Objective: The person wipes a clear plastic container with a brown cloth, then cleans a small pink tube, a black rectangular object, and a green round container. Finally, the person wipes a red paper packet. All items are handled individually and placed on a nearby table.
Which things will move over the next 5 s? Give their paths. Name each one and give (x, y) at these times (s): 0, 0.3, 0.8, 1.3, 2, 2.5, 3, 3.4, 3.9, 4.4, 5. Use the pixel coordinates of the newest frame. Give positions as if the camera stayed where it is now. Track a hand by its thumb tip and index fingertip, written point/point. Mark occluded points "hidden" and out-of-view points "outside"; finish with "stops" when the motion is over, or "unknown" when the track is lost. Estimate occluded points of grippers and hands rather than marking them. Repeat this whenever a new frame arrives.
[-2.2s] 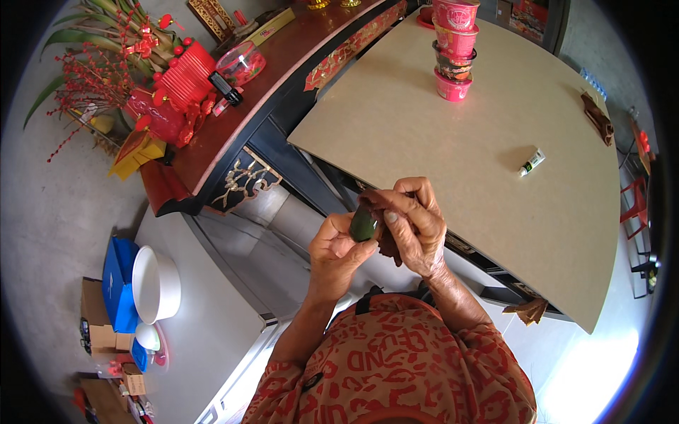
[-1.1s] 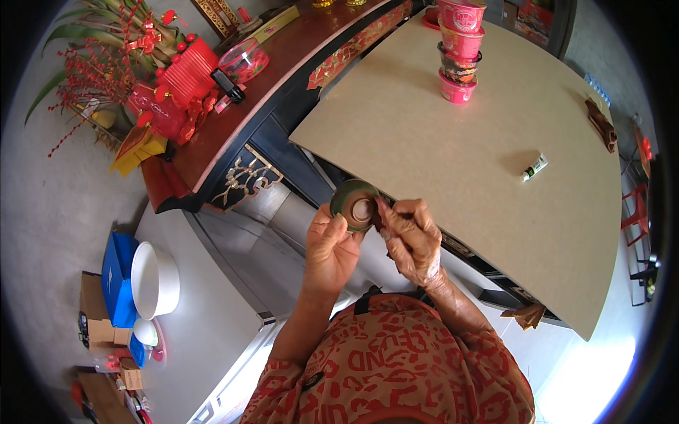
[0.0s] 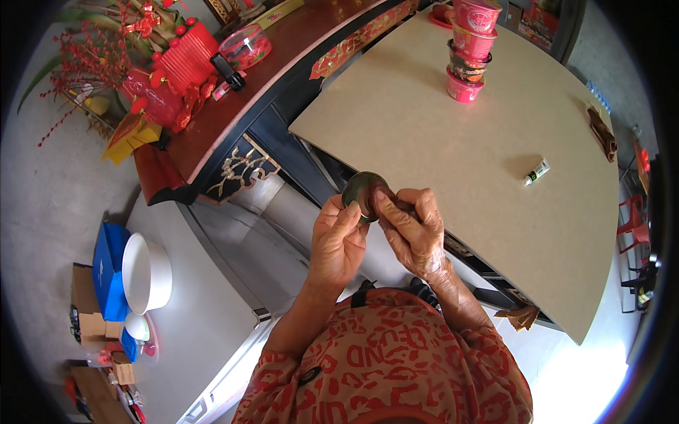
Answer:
small green ceramic cup: (365, 196) (370, 198) (361, 197) (371, 216) (376, 210) (362, 207) (363, 206) (348, 198) (347, 201) (357, 210) (350, 220)
brown wiping cloth: (386, 204) (396, 218) (393, 220) (386, 207) (400, 224) (384, 209) (387, 222) (372, 228) (375, 230) (387, 215) (369, 230)
left hand: (349, 207)/(355, 193) (359, 211)/(359, 201) (355, 212)/(351, 203) (377, 237)/(362, 225) (375, 237)/(364, 219) (358, 226)/(358, 214) (344, 215)/(356, 195) (323, 208)/(345, 193) (316, 207)/(341, 196) (327, 210)/(351, 198) (327, 210)/(358, 205)
right hand: (383, 220)/(381, 195) (392, 220)/(388, 189) (391, 234)/(382, 221) (389, 212)/(384, 192) (401, 201)/(391, 178) (370, 231)/(366, 199) (387, 212)/(386, 187) (350, 247)/(352, 223) (368, 235)/(369, 225) (390, 213)/(390, 194) (352, 257)/(351, 239)

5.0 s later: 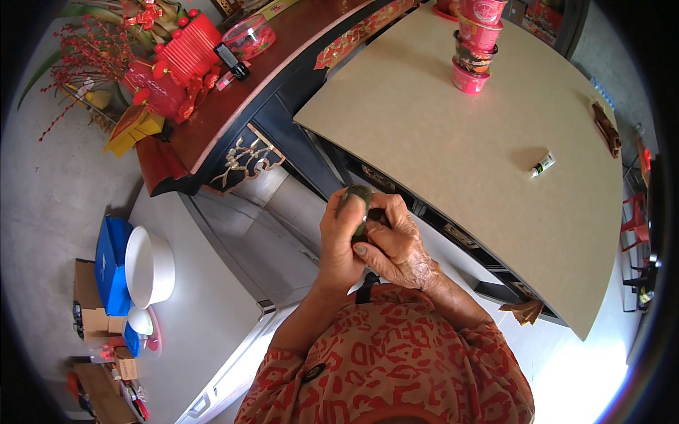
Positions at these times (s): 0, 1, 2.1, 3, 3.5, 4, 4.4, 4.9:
small green ceramic cup: (358, 208) (348, 205) (349, 210) (352, 219) (345, 213) (343, 217) (357, 236) (362, 237)
brown wiping cloth: (377, 218) (366, 241) (361, 232) (360, 248) (361, 248) (373, 253) (357, 211) (359, 212)
left hand: (335, 198)/(366, 193) (320, 184)/(362, 195) (323, 189)/(359, 201) (329, 196)/(356, 203) (329, 215)/(353, 191) (313, 209)/(351, 196) (333, 219)/(365, 198) (344, 220)/(368, 209)
right hand: (360, 246)/(359, 228) (366, 232)/(349, 219) (365, 231)/(352, 215) (362, 241)/(354, 223) (365, 223)/(353, 212) (375, 256)/(371, 243) (363, 224)/(359, 203) (364, 223)/(362, 203)

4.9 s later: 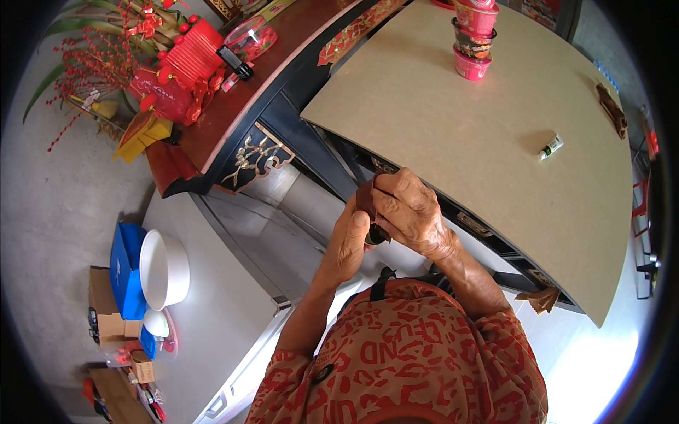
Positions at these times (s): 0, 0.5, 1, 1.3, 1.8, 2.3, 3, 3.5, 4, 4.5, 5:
small green ceramic cup: (372, 226) (362, 212) (366, 218) (359, 211) (335, 203) (353, 211) (276, 205) (243, 230) (247, 232) (186, 243) (168, 143)
brown wiping cloth: (368, 200) (385, 215) (381, 206) (384, 206) (394, 207) (366, 225) (303, 211) (217, 118) (191, 147) (206, 165) (217, 144)
left hand: (353, 209)/(377, 199) (365, 223)/(360, 196) (357, 207)/(367, 196) (356, 211)/(360, 195) (308, 196)/(333, 187) (334, 205)/(351, 193) (251, 204)/(282, 196) (226, 228)/(246, 219) (233, 231)/(246, 222) (181, 244)/(179, 237) (183, 142)/(161, 140)
right hand: (374, 212)/(370, 191) (366, 208)/(378, 198) (375, 206)/(387, 200) (366, 202)/(383, 195) (377, 217)/(386, 193) (364, 231)/(353, 212) (294, 187)/(286, 170) (216, 131)/(217, 116) (198, 156)/(190, 147) (216, 164)/(207, 167) (226, 152)/(213, 151)

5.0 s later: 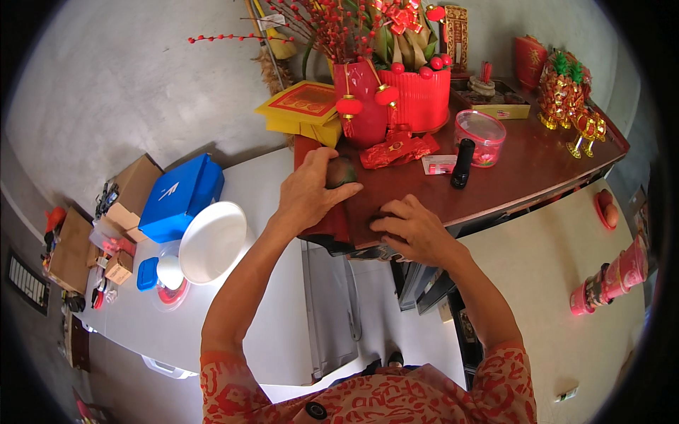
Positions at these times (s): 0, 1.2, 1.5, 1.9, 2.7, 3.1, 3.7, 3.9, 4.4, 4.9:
small green ceramic cup: (339, 173) (354, 179) stops
brown wiping cloth: (385, 223) (418, 206) (422, 204) (422, 204) (486, 296) (486, 288) (483, 301) (492, 292) (485, 302) (487, 307)
red paper packet with gold print: (394, 153) (395, 143) (390, 147) (426, 205) (472, 300) (468, 303) (480, 302) (477, 307) (478, 303) (485, 308)
left hand: (356, 189)/(331, 157) (383, 155)/(379, 152) (377, 152)/(376, 148) (369, 127)/(362, 130) (478, 278)/(479, 284) (475, 306)/(468, 304) (479, 313)/(474, 315) stops
right hand: (387, 237)/(377, 227) (416, 221)/(414, 207) (418, 219)/(419, 205) (419, 216)/(418, 202) (480, 305)/(488, 294) (483, 294)/(485, 286) (484, 310)/(487, 302) (491, 303)/(494, 293) (487, 313)/(486, 304) (490, 319)/(490, 308)

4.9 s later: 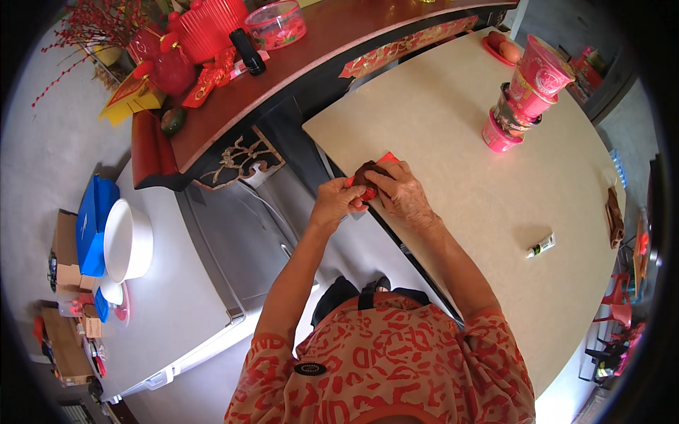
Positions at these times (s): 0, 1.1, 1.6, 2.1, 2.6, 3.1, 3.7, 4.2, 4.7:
brown wiping cloth: (370, 175) (381, 189) (375, 186) (396, 176) (433, 169) (387, 189) (394, 185) (396, 182) (411, 182)
red paper packet with gold print: (372, 178) (385, 180) (395, 185) (380, 192) (396, 172) (373, 209) (378, 208) (382, 170) (384, 179)
left hand: (365, 184)/(361, 191) (366, 186)/(371, 194) (368, 185)/(370, 195) (371, 190)/(367, 177) (380, 185)/(379, 167) (373, 193)/(370, 201) (377, 192)/(372, 202) (387, 185)/(390, 176) (377, 174)/(391, 175)
right hand: (382, 187)/(372, 175) (384, 208)/(377, 196) (382, 198)/(375, 191) (401, 193)/(394, 178) (433, 175)/(430, 162) (390, 205)/(385, 194) (399, 198)/(393, 188) (401, 199)/(393, 181) (406, 194)/(408, 176)

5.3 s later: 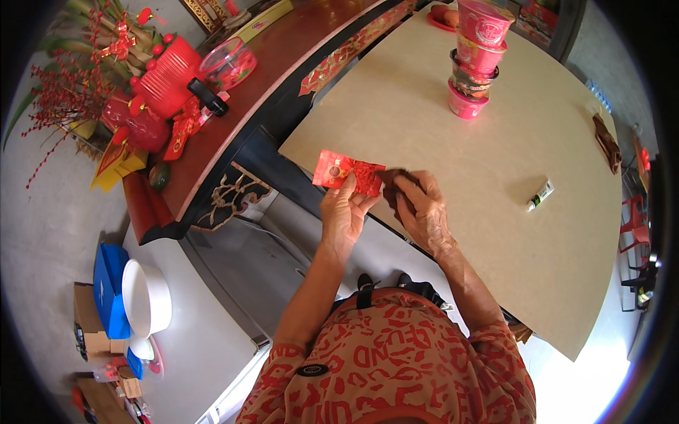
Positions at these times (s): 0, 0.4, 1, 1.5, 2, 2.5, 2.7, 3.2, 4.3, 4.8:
brown wiping cloth: (396, 185) (385, 189) (378, 186) (394, 181) (364, 217) (364, 196) (375, 183) (403, 173) (399, 169) (432, 173)
red paper packet with gold print: (348, 174) (353, 180) (347, 187) (365, 197) (345, 191) (359, 197) (360, 199) (384, 193) (380, 194) (399, 192)
left hand: (351, 175)/(356, 170) (353, 181)/(362, 173) (357, 193)/(364, 179) (365, 199)/(368, 187) (344, 188)/(359, 186) (339, 192)/(364, 186) (343, 192)/(365, 186) (379, 184)/(383, 187) (388, 208)/(368, 187) (394, 208)/(382, 179)
right hand: (397, 199)/(392, 184) (387, 208)/(384, 194) (378, 197)/(372, 184) (389, 189)/(390, 180) (367, 222)/(364, 213) (368, 203)/(367, 193) (382, 188)/(382, 178) (409, 179)/(407, 169) (401, 178)/(397, 170) (432, 182)/(430, 175)

